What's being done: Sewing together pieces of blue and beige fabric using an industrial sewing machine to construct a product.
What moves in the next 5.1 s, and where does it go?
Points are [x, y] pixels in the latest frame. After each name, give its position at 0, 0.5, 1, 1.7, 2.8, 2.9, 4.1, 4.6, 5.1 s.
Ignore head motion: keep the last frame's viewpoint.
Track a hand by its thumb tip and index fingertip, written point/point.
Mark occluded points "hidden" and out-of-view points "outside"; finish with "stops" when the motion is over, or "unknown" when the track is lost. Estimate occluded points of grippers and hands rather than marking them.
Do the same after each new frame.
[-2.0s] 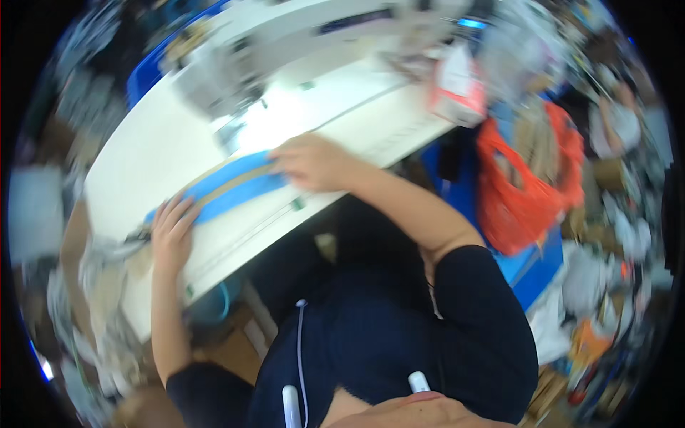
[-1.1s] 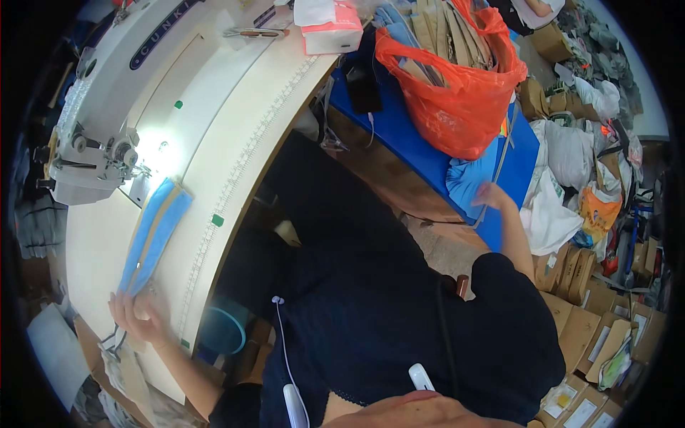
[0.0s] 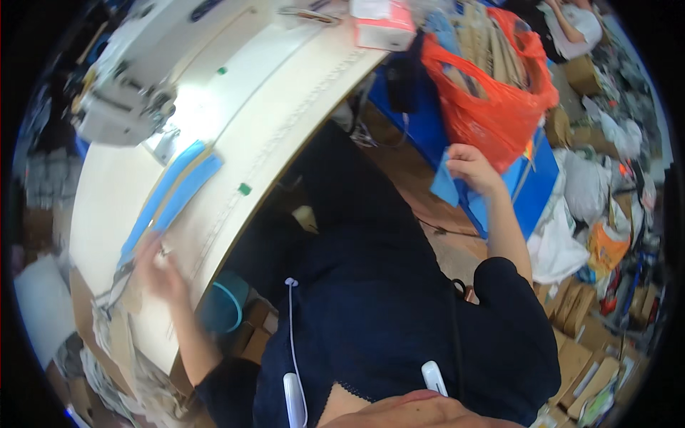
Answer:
blue and beige zippered fabric piece with striped strap: [166, 198] [166, 198] [166, 198] [166, 198] [166, 198] [166, 198] [166, 198] [166, 198] [140, 230]
plain blue fabric strip: [445, 180] [264, 193] [204, 231] [211, 232] [206, 252] [203, 253] [204, 258] [182, 208] [185, 202]
left hand: [165, 248]/[157, 239] [239, 202]/[247, 186] [141, 233]/[146, 236] [157, 295]/[160, 294] [158, 336]/[158, 331] [154, 335]/[153, 329] [202, 197]/[199, 192] [202, 148]/[195, 150] [200, 151]/[192, 152]
right hand: [446, 165]/[446, 162] [266, 190]/[257, 165] [272, 214]/[267, 211] [266, 144]/[273, 134] [277, 183]/[268, 185] [277, 183]/[267, 186] [233, 186]/[236, 174] [242, 164]/[223, 150] [249, 149]/[223, 146]

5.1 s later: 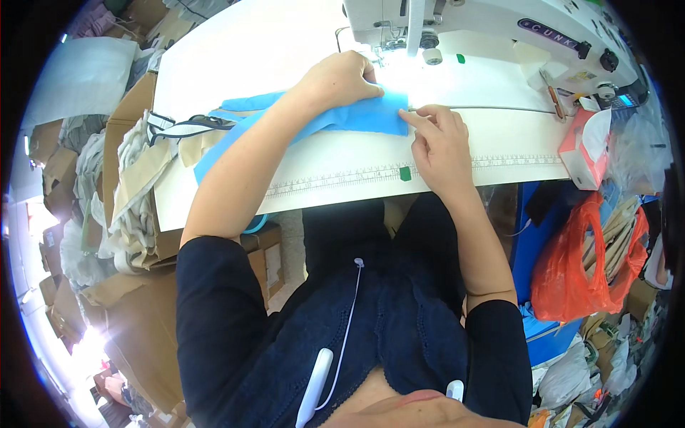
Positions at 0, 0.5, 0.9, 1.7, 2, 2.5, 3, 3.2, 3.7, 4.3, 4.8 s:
plain blue fabric strip: [321, 121] [324, 122] [316, 125] [309, 146] [303, 149] [300, 152] [240, 166] [240, 165] [292, 169] [290, 166] [295, 157]
left hand: [377, 96]/[365, 87] [381, 96]/[367, 79] [381, 104]/[366, 86] [380, 103]/[367, 94] [376, 108]/[365, 96] [374, 116]/[364, 98] [366, 133]/[364, 116] [370, 133]/[365, 112] [375, 129]/[367, 114] [376, 123]/[369, 111] [377, 109]/[369, 101]
right hand: [420, 137]/[404, 114] [417, 140]/[403, 117] [416, 143]/[402, 120] [417, 116]/[419, 91] [391, 116]/[395, 109] [389, 117]/[392, 91] [386, 135]/[404, 97] [390, 132]/[407, 96] [391, 130]/[410, 95] [392, 127]/[410, 93] [392, 113]/[411, 86]

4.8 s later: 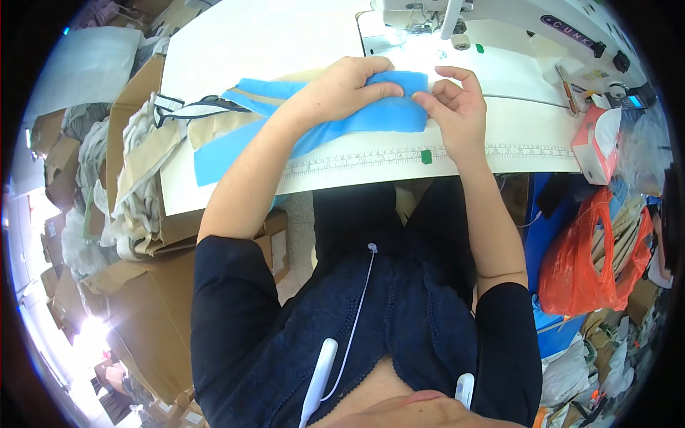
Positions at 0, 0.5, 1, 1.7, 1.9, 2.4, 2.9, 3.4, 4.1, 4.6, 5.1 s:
blue and beige zippered fabric piece with striped strap: [273, 94] [271, 95] [271, 94] [271, 94] [273, 94] [275, 96] [237, 94] [251, 96] stops
plain blue fabric strip: [314, 137] [311, 141] [314, 139] [314, 140] [315, 142] [315, 143] [298, 107] [318, 111] stops
left hand: [399, 91]/[390, 84] [402, 94]/[393, 86] [403, 102]/[392, 88] [396, 96]/[389, 86] [396, 98]/[388, 88] [394, 101]/[387, 91] [376, 64]/[367, 64] [392, 74]/[380, 75] [396, 77]/[383, 73] [398, 77]/[383, 70] [395, 76]/[380, 66]
right hand: [414, 96]/[434, 71] [413, 99]/[433, 76] [412, 97]/[433, 76] [410, 97]/[431, 75] [411, 99]/[432, 76] [411, 100]/[431, 76] [384, 139]/[393, 95] [382, 152]/[392, 105] [441, 117]/[423, 103] [439, 112]/[418, 100] [430, 108]/[418, 99]

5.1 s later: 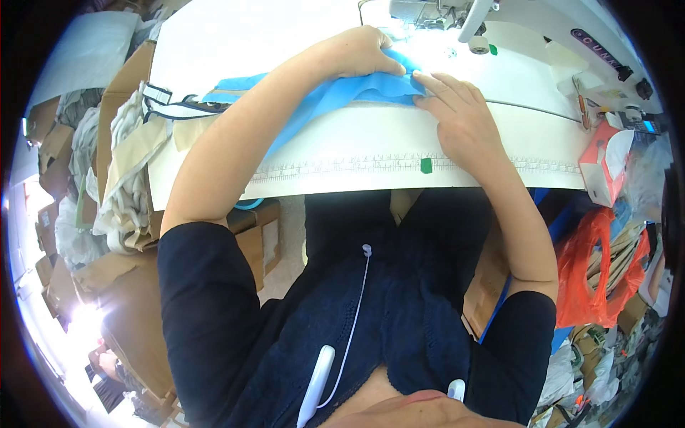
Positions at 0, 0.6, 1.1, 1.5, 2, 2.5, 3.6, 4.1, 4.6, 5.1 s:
blue and beige zippered fabric piece with striped strap: [238, 88] [273, 82] [273, 83] [274, 86] [277, 79] [277, 76] [276, 73] [280, 69] [278, 72] [283, 69]
plain blue fabric strip: [310, 107] [289, 104] [289, 100] [286, 105] [284, 99] [285, 96] [281, 93] [280, 91] [281, 96] [285, 91]
left hand: [400, 72]/[384, 60] [397, 101]/[410, 82] [400, 114]/[408, 87] [395, 114]/[407, 91] [396, 88]/[409, 71] [401, 81]/[407, 66] [401, 75]/[405, 64] stops
right hand: [435, 109]/[423, 98] [436, 117]/[424, 104] [436, 117]/[423, 106] [432, 115]/[428, 109] [446, 101]/[426, 89] [451, 99]/[424, 82] [456, 93]/[436, 87] [454, 84]/[426, 75] [445, 95]/[427, 79] [452, 96]/[428, 75]

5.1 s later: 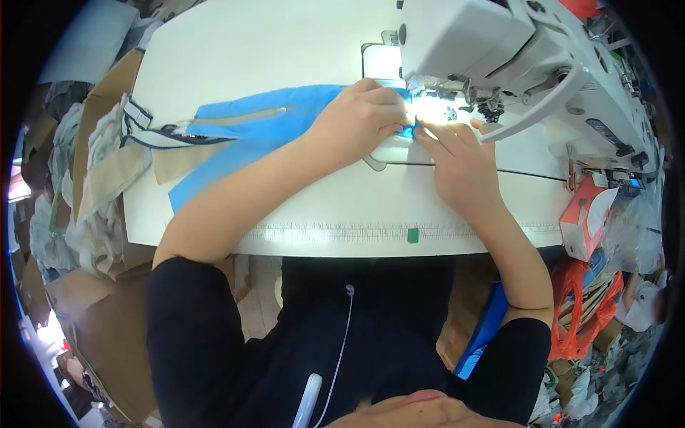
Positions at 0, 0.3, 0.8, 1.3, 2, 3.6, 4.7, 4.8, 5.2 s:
blue and beige zippered fabric piece with striped strap: [273, 111] [275, 112] [273, 108] [274, 105] [276, 98] [265, 104] [261, 185] [278, 201] [378, 79]
plain blue fabric strip: [273, 137] [279, 137] [276, 132] [276, 124] [276, 120] [268, 126] [310, 234] [330, 244] [359, 148]
left hand: [398, 128]/[402, 123] [398, 127]/[404, 121] [398, 120]/[400, 114] [397, 114]/[399, 109] [396, 105]/[403, 97] [380, 110]/[376, 88] [388, 214]/[391, 124] [472, 218]/[448, 113] unknown
right hand: [444, 156]/[424, 133] [441, 154]/[424, 133] [441, 149]/[422, 130] [450, 148]/[424, 123] [447, 139]/[423, 113] [444, 127]/[433, 115] [507, 133]/[528, 119] [571, 101]/[590, 84] [386, 179]/[424, 60]

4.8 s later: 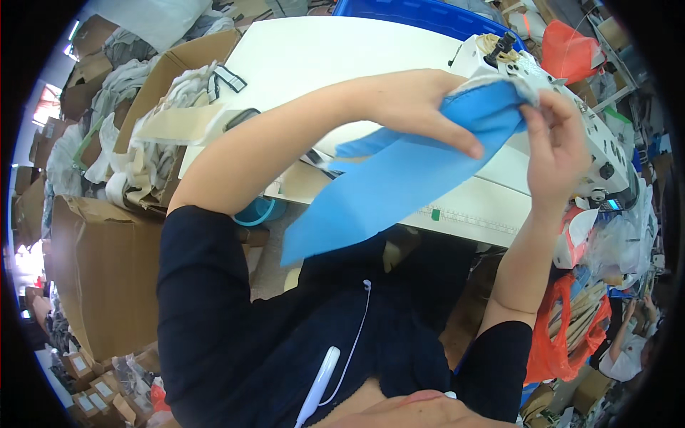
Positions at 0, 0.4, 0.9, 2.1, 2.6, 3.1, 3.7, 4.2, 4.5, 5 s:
blue and beige zippered fabric piece with striped strap: [372, 142] [441, 92] [359, 122] [342, 107] [315, 97] [306, 92] [286, 80] [300, 88] [347, 110] [361, 125]
plain blue fabric strip: [396, 177] [427, 120] [310, 131] [246, 117] [237, 121] [233, 131] [271, 161] [275, 156] [244, 122] [248, 127]
left hand: [478, 154]/[467, 120] [496, 28]/[491, 32] [301, 49]/[303, 52] [368, 86]/[369, 89] [299, 32]/[311, 41] [295, 32]/[309, 33] [273, 18]/[285, 8] [307, 38]/[317, 29] [373, 75]/[383, 68] [390, 98]/[397, 93]
right hand: [522, 106]/[530, 96] [437, 137]/[459, 93] [424, 182]/[411, 144] [396, 212]/[402, 186] [412, 122]/[401, 81] [392, 133]/[388, 103] [406, 179]/[414, 155] [385, 195]/[402, 169] [434, 182]/[430, 162] [459, 182]/[455, 178]

